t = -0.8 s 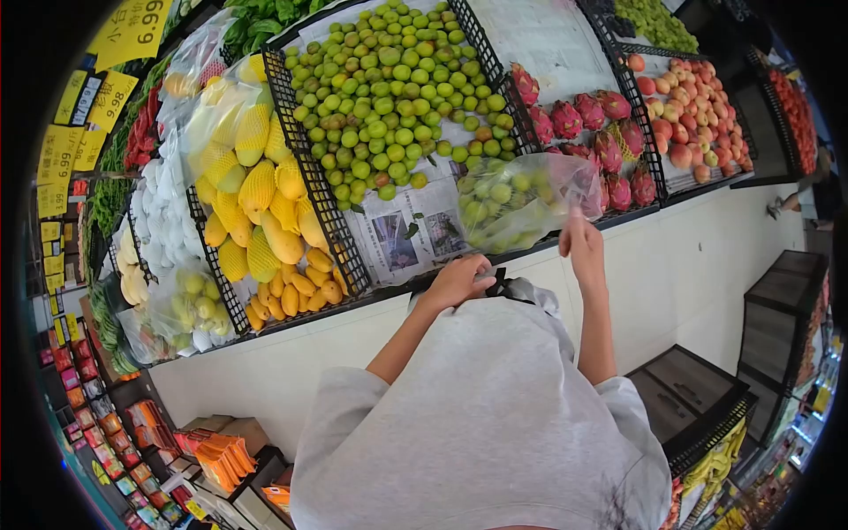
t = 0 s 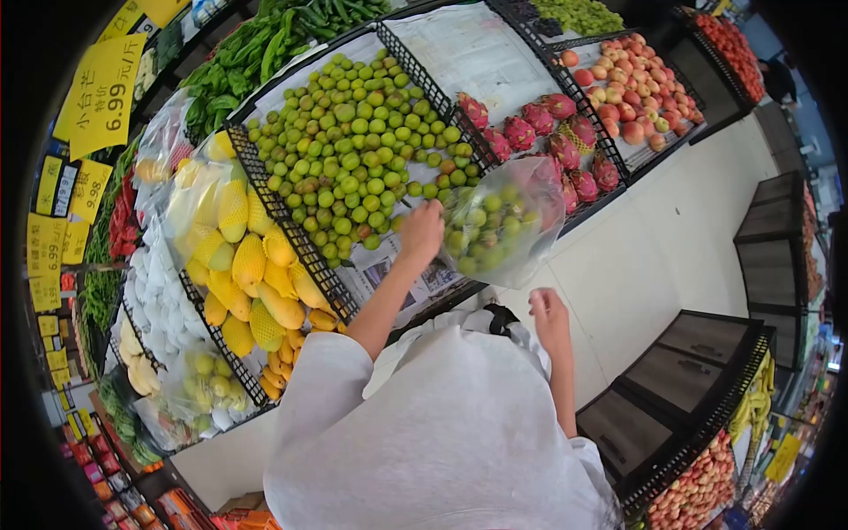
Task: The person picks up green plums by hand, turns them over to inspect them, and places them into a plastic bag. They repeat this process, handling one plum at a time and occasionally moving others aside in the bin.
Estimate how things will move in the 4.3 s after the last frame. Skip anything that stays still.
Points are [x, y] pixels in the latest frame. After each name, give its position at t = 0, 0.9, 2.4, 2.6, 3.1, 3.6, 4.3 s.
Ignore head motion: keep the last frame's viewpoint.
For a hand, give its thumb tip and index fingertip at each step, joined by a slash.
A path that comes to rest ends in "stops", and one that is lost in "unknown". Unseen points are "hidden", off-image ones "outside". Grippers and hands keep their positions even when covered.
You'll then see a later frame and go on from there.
clear plastic bag of green plums: [498, 225] [488, 223] [495, 230] [489, 230] [471, 232] [471, 223] [469, 231]
left hand: [443, 222]/[438, 212] [424, 328]/[423, 320] [418, 341]/[412, 318] [413, 342]/[406, 320] [494, 290]/[467, 232] [514, 221]/[516, 212] [473, 339]/[475, 323]
right hand: [533, 294]/[534, 296] [513, 237]/[515, 246] [530, 219]/[542, 228] [528, 224]/[540, 234] [521, 234]/[524, 237] [502, 253]/[524, 221] [534, 180]/[530, 209]

